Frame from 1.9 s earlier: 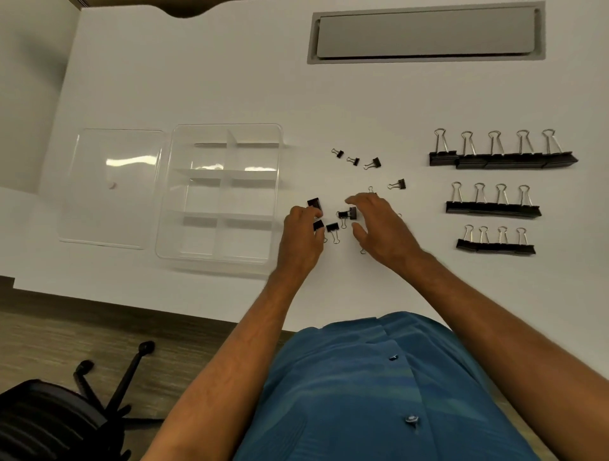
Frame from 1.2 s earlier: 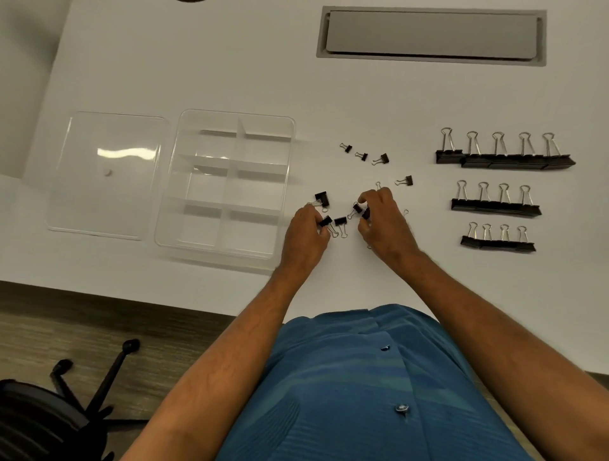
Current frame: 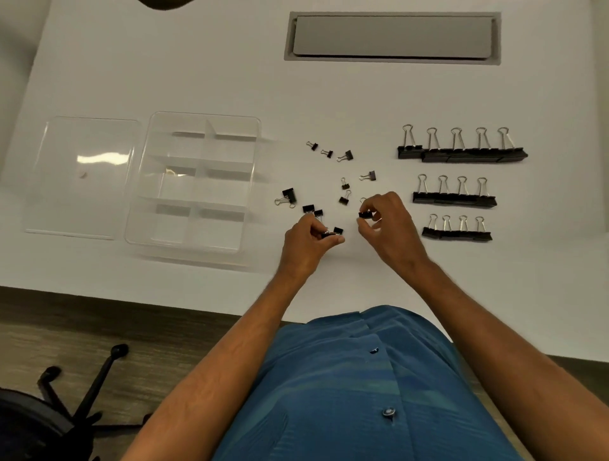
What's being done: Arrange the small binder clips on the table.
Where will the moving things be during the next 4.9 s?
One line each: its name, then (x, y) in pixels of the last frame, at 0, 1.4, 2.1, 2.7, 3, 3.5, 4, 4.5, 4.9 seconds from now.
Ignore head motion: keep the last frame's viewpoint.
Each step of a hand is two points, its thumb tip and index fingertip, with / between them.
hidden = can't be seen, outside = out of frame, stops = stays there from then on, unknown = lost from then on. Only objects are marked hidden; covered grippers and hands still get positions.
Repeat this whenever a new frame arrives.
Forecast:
small black binder clip: (337, 231) (429, 266) stops
small black binder clip: (365, 214) (443, 268) stops
pair of small black binder clips: (288, 196) (288, 196) (288, 196) (288, 196) (291, 195) (291, 196) (290, 199) (352, 230) (399, 257)
small black binder clip: (308, 209) (308, 209) (308, 209) (308, 209) (309, 209) (310, 205) (330, 192) (418, 239) (478, 268)
left hand: (344, 238)/(325, 233) (440, 274)/(433, 265) (439, 280)/(436, 264) (291, 212)/(295, 205) (288, 200)/(287, 181) (292, 203)/(289, 190) (292, 198)/(294, 194) (357, 232)/(355, 228) (402, 259)/(402, 257)
right hand: (360, 221)/(363, 210) (443, 277)/(447, 266) (447, 277)/(452, 260) (330, 227)/(327, 217) (311, 216)/(312, 199) (311, 208)/(311, 202) (324, 195)/(319, 187) (418, 244)/(420, 234) (480, 269)/(485, 265)

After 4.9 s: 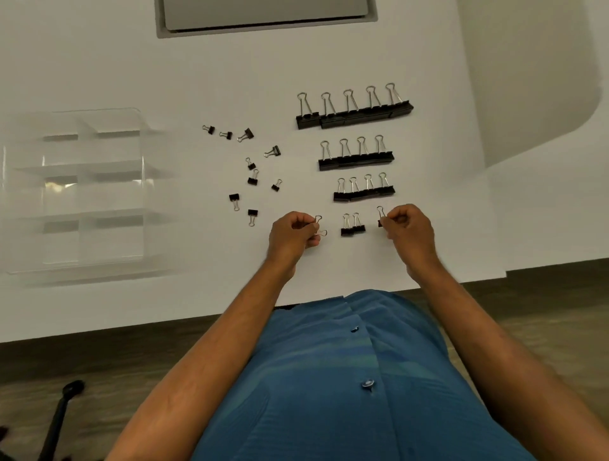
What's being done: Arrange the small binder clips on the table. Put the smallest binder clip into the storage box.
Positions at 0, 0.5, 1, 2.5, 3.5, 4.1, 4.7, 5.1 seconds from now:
small black binder clip: (346, 229) (346, 229) (346, 229) (346, 229) (339, 231) (365, 228) stops
small black binder clip: (359, 227) (359, 227) (359, 227) (359, 227) (350, 229) (379, 226) (382, 226) hidden
pair of small black binder clips: (315, 226) (326, 232) (318, 233) (325, 236) (329, 234) (352, 231) (355, 233) (350, 233)
small black binder clip: (383, 221) (377, 228) (378, 226) (375, 226) (360, 227) (377, 227) (394, 227) (395, 225)
left hand: (314, 227)/(314, 225) (326, 228)/(324, 222) (311, 231)/(312, 223) (330, 243)/(328, 225) (339, 240)/(333, 228) (355, 238)/(349, 231) (350, 237)/(344, 227) (264, 212)/(265, 206)
right hand: (385, 221)/(388, 217) (382, 223)/(384, 221) (380, 227)/(382, 220) (376, 234)/(372, 220) (357, 238)/(356, 223) (377, 236)/(374, 223) (383, 228)/(383, 216) (326, 220)/(322, 213)

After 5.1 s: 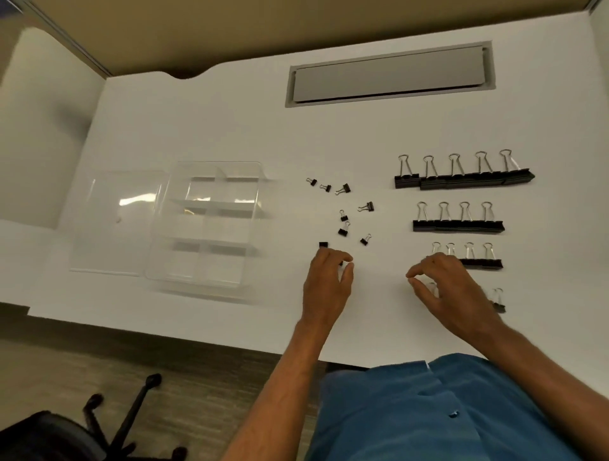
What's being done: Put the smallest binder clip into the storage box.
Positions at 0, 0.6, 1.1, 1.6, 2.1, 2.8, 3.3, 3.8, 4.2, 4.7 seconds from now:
smaller black binder clip: (324, 245) (318, 245) (308, 237) hidden hidden hidden hidden hidden (255, 228) (255, 228)
smaller black binder clip: (344, 231) (344, 231) (344, 231) (339, 227) (330, 225) (304, 252) (302, 256) (283, 247) (262, 224) (262, 224)
smaller black binder clip: (368, 206) (367, 206) (371, 209) (360, 191) hidden hidden hidden hidden hidden hidden
smaller black binder clip: (344, 188) (344, 188) (344, 188) (344, 188) (346, 190) (326, 238) (304, 256) (284, 228) stops
tiny black binder clip: (364, 241) (364, 241) (364, 241) (364, 241) (364, 241) (364, 241) (364, 241) (364, 241) (367, 219) hidden
left hand: (349, 265)/(351, 259) (324, 250)/(320, 247) (315, 240)/(322, 236) (338, 224)/(334, 225) (341, 232)/(334, 228) (315, 260)/(319, 252) (319, 264)/(322, 258) (317, 251)/(317, 244) (307, 201)/(306, 188) (313, 188)/(312, 184)
right hand: (413, 285)/(410, 277) (371, 217)/(368, 205) (372, 212)/(367, 203) (351, 197)/(352, 181) (347, 196)/(348, 190) (342, 248)/(341, 241) (332, 268)/(330, 261) (356, 246)/(361, 235) (358, 221)/(352, 218) (337, 220)/(340, 214)

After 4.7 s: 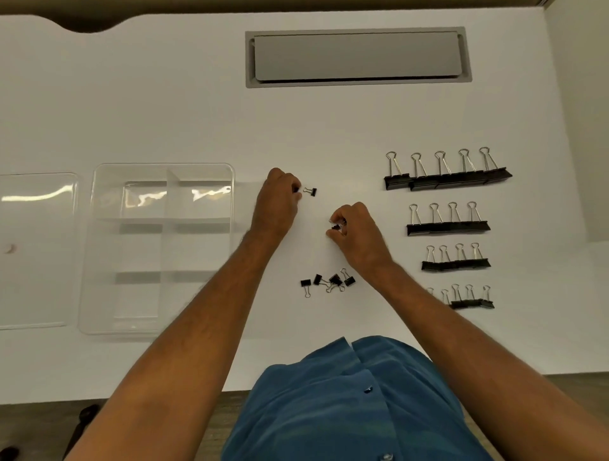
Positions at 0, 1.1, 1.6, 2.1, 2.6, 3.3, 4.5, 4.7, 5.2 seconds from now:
smaller black binder clip: (305, 284) (305, 284) (305, 284) (305, 284) (305, 284) (305, 284) (305, 284) (293, 313) hidden
smaller black binder clip: (319, 280) (319, 280) (319, 280) (319, 280) (319, 280) (319, 280) (319, 280) (303, 311) (330, 309)
smaller black binder clip: (349, 279) (349, 279) (349, 279) (349, 279) (349, 279) (349, 279) (349, 279) (331, 328) (364, 330)
smaller black binder clip: (335, 280) (335, 280) (335, 280) (335, 280) (335, 280) (335, 280) (335, 280) (335, 280) (360, 333)
tiny black binder clip: (312, 192) (314, 191) (290, 212) (257, 242) (184, 190) (189, 199) hidden hidden hidden
tiny black binder clip: (336, 226) (347, 223) (337, 224) (324, 226) (233, 187) (202, 191) hidden hidden hidden
left hand: (298, 194)/(296, 188) (311, 197)/(310, 199) (271, 179)/(281, 176) (264, 253)/(274, 242) (182, 198)/(191, 195) (181, 206)/(172, 188) (270, 262)/(275, 247) (311, 289)/(312, 272) (316, 288)/(317, 280)
right hand: (331, 231)/(334, 224) (345, 231)/(340, 227) (331, 197)/(328, 191) (319, 237)/(311, 235) (238, 194)/(225, 197) (212, 194)/(203, 197) (347, 268)/(341, 258) (342, 298)/(342, 268) (334, 294)/(330, 278)

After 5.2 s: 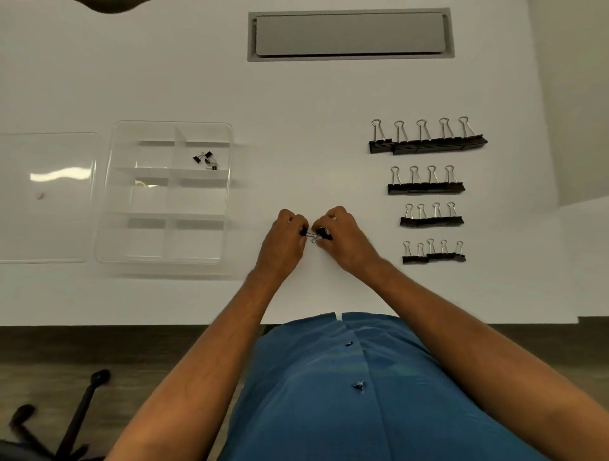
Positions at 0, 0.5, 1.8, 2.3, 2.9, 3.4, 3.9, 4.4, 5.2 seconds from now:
smaller black binder clip: (321, 232) (326, 231) (332, 232) (342, 222) (291, 191) (256, 173) (197, 144) (154, 156) hidden
left hand: (303, 237)/(304, 230) (297, 239)/(304, 238) (293, 244)/(304, 241) (291, 242)/(298, 240) (201, 182)/(205, 172) (138, 149)/(151, 144) (137, 168)/(129, 150) (144, 190)/(128, 173) (143, 189)/(130, 168)
right hand: (318, 243)/(315, 228) (330, 238)/(327, 235) (333, 238)/(326, 233) (335, 228)/(329, 219) (280, 195)/(277, 189) (241, 181)/(235, 169) (186, 154)/(171, 144) (155, 159)/(143, 157) (231, 182)/(217, 181)

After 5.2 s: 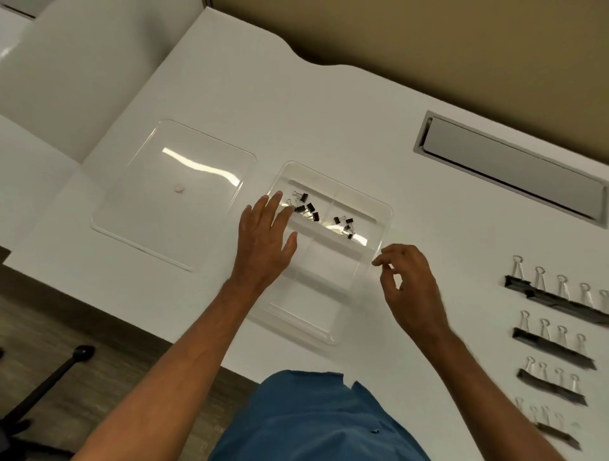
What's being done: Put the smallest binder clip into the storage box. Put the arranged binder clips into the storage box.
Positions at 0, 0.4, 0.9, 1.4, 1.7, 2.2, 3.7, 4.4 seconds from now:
small black binder clip: (546, 428) (546, 428) (546, 428) (546, 428) (546, 428) (546, 428) (535, 427) (535, 433)
small black binder clip: (578, 444) (578, 444) (578, 444) (586, 455) (591, 456) hidden hidden hidden
left hand: (294, 236)/(290, 210) (409, 320)/(413, 301) (536, 442)/(539, 426) (522, 435)/(535, 422) (523, 434)/(535, 430) (506, 425)/(523, 422) (515, 431)/(526, 421) (511, 428)/(515, 423)
right hand: (391, 274)/(381, 268) (493, 376)/(485, 368) outside/(586, 445) (579, 459)/(577, 444) (579, 459)/(585, 444) (553, 447)/(550, 426) (542, 442)/(539, 417) (547, 451)/(537, 429)

